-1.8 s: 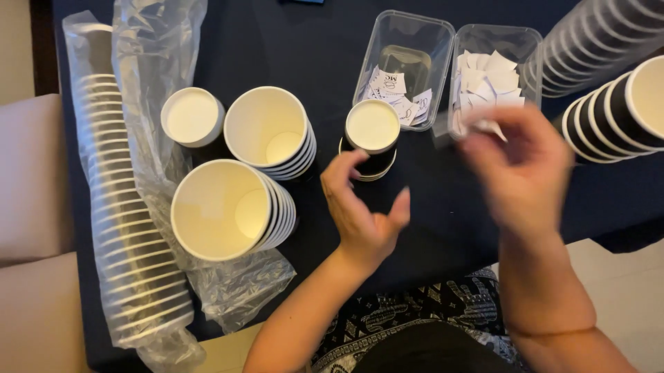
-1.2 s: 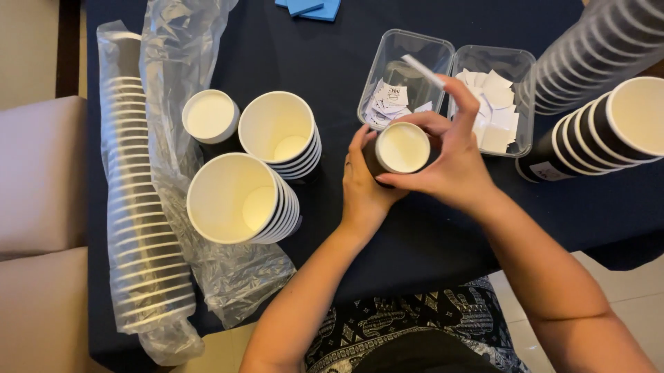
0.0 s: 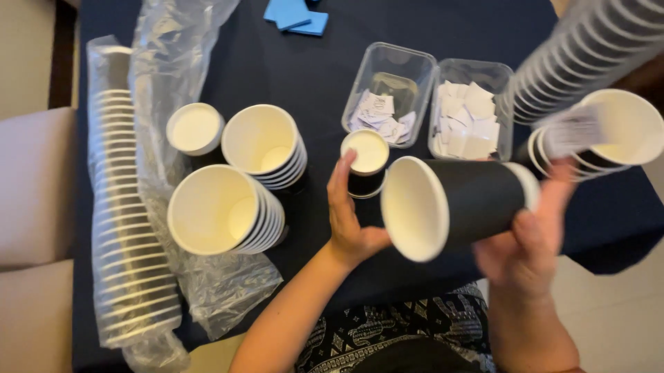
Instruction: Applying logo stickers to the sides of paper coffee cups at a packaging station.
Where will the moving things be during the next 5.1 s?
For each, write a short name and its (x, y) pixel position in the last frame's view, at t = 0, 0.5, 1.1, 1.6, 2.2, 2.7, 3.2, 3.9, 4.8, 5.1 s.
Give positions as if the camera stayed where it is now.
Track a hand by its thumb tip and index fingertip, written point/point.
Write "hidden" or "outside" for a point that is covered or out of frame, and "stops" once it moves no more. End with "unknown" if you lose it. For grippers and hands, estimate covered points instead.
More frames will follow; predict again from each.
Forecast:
black paper cup: (456, 205) (404, 197) (412, 191) (433, 185) (420, 197) (425, 205) (423, 205) (418, 205) (420, 189) (354, 77)
white MC Coffee logo sticker: (573, 131) (485, 167) (526, 205) (531, 185) (465, 221) (433, 219) (431, 218) (419, 213) hidden hidden
left hand: (407, 230)/(340, 168) (395, 231)/(383, 174) (409, 239)/(398, 182) (391, 203)/(388, 169) (381, 194)/(395, 162) (398, 228)/(411, 166) (424, 236)/(403, 163) (401, 218)/(396, 162) (392, 251)/(361, 177) (367, 200)/(317, 174)
right hand: (519, 217)/(561, 142) (438, 227)/(481, 185) (421, 233)/(516, 220) (431, 220)/(522, 204) (486, 213)/(483, 214) (450, 213)/(457, 214) (446, 216)/(455, 214) (432, 204)/(460, 207) (394, 243)/(468, 161) (322, 146)/(388, 28)

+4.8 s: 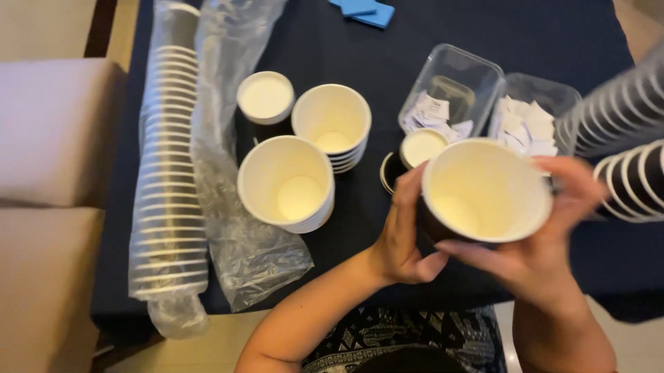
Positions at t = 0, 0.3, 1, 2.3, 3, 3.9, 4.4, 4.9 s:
black paper cup: (479, 197) (440, 72) (331, 113) stops
white MC Coffee logo sticker: hidden hidden hidden (463, 81) (474, 119) (456, 108) (461, 114) (463, 114)
left hand: (445, 253)/(423, 174) (422, 199)/(378, 163) (436, 196)/(396, 163) (446, 184)/(463, 162) (490, 149)/(470, 116) (470, 138)/(451, 108) (476, 143)/(457, 114) (477, 144)/(459, 113)
right hand: (446, 246)/(553, 175) (394, 135)/(502, 26) (442, 111)/(444, 85) (473, 88)/(484, 72) (507, 148)/(505, 138) (490, 137)/(489, 138) (499, 147)/(495, 141) (500, 150)/(497, 143)

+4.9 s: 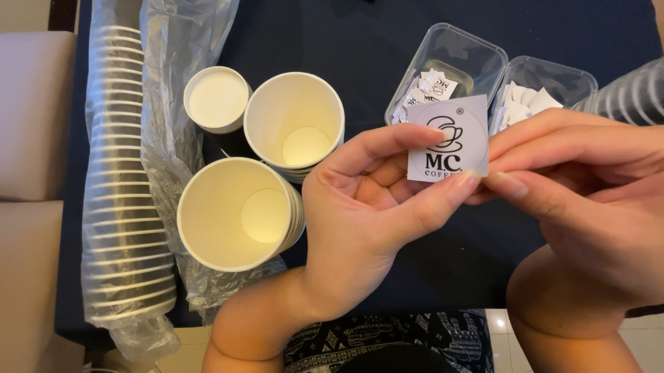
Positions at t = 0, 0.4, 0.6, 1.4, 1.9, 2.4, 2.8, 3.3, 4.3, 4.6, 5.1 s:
black paper cup: (407, 160) (407, 160) (407, 160) (407, 160) (407, 160) (407, 160) hidden hidden (430, 171) (501, 142) (549, 213)
white MC Coffee logo sticker: (448, 139) (451, 141) (451, 141) (454, 139) (456, 139) (490, 154) (506, 154) (494, 124) (401, 53) hidden hidden
white sticker backing paper: hidden hidden hidden hidden hidden hidden (551, 150) (568, 124) hidden hidden hidden
left hand: (461, 189)/(441, 143) (465, 193)/(444, 145) (465, 194)/(445, 146) (466, 194)/(448, 143) (471, 194)/(450, 143) (506, 197)/(493, 157) (475, 161)/(466, 153) (478, 152)/(465, 142) (518, 236)/(439, 136) (484, 183)/(452, 84) (514, 335)/(507, 85)
right hand: (494, 181)/(492, 172) (497, 183)/(494, 174) (497, 181)/(495, 173) (505, 183)/(498, 169) (504, 181)/(501, 170) (494, 194)/(511, 174) (581, 156)/(581, 150) (568, 71)/(581, 100) (432, 190)/(445, 75) (548, 109)/(546, 94) (648, 169)/(549, 115)

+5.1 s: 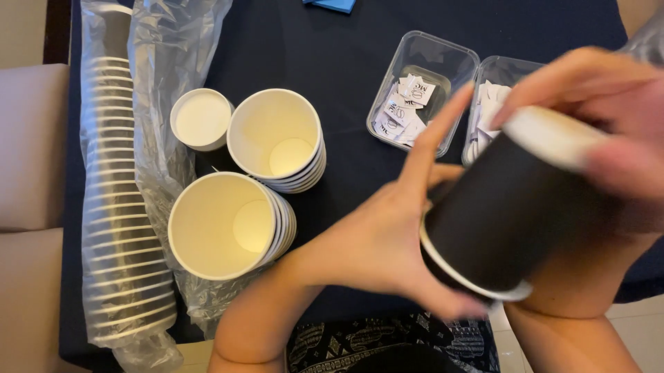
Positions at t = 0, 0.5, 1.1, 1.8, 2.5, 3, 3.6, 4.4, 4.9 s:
black paper cup: (514, 202) (483, 138) (479, 114) (480, 96) (413, 101) (418, 124) (442, 148) (443, 149) (437, 147)
black paper cup: (456, 282) (431, 193) (411, 176) (380, 186) stops
white MC Coffee logo sticker: hidden hidden hidden hidden outside (575, 100) (464, 175) (458, 163) (449, 155)
left hand: (479, 316)/(459, 87) (455, 218)/(415, 78) (408, 209)/(402, 131) (440, 166)/(400, 91) (442, 171)/(373, 75) (429, 157)/(378, 73) (409, 159)/(396, 85) (442, 160)/(404, 79) (423, 151)/(392, 75)
right hand: (585, 154)/(505, 111) (507, 84)/(537, 42) (540, 82)/(530, 46) (561, 110)/(538, 50) (492, 146)/outside (607, 100)/(586, 100) (488, 166)/(505, 169) (465, 142)/(500, 157) (443, 128)/(509, 139)

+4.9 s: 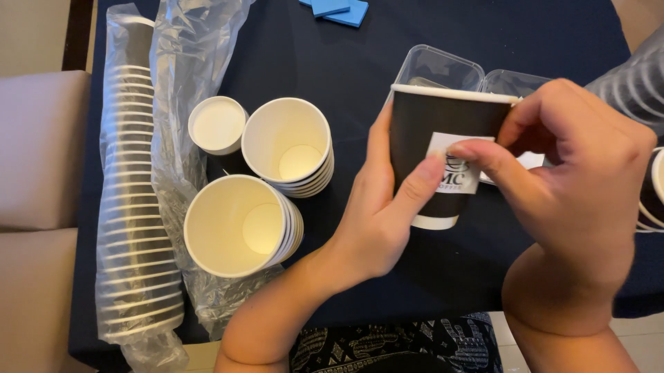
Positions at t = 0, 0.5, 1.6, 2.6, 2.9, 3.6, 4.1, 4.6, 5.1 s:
black paper cup: (446, 155) (434, 149) (422, 128) (309, 101) (282, 122) (285, 134) stops
white MC Coffee logo sticker: (458, 164) (438, 158) (441, 159) hidden hidden hidden hidden hidden hidden
white MC Coffee logo sticker: hidden hidden hidden hidden hidden (444, 149) (422, 161) (424, 165) (427, 169)
left hand: (433, 158)/(404, 87) (408, 149)/(384, 91) (459, 184)/(353, 79) (344, 115)/(279, 111) (361, 118)/(280, 107) (436, 184)/(441, 149) (433, 202)/(419, 168) (436, 205)/(423, 173) (440, 211)/(427, 179)
right hand: (452, 138)/(516, 149) (452, 169)/(495, 131) (472, 151)/(491, 128) (412, 132)/(411, 103) (409, 131)/(407, 119) (467, 146)/(464, 139) (470, 201)/(461, 182) (469, 201)/(460, 194) (475, 199)/(466, 196)

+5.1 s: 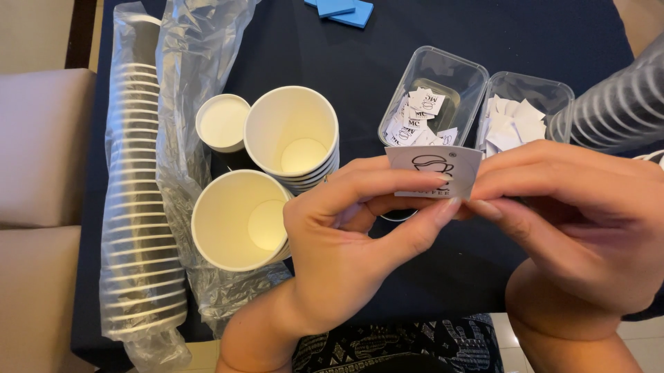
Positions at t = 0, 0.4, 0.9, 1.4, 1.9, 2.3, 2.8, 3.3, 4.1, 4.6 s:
white MC Coffee logo sticker: (434, 172) (436, 172) (435, 172) (433, 171) (433, 171) (434, 172) (433, 173) (435, 173) (474, 167) (409, 129)
left hand: (447, 214)/(434, 182) (445, 211)/(434, 182) (445, 209)/(434, 181) (444, 206)/(432, 181) (446, 206)/(432, 181) (446, 209)/(435, 184) (447, 209)/(433, 184) (447, 211)/(433, 186) (466, 211)/(468, 182) (390, 149)/(390, 141)
right hand: (481, 202)/(472, 198) (483, 201)/(471, 199) (481, 197)/(470, 194) (481, 196)/(468, 196) (477, 194)/(468, 193) (479, 196)/(468, 196) (479, 199)/(469, 196) (479, 198)/(472, 200) (484, 210)/(472, 198) (547, 102)/(538, 104)

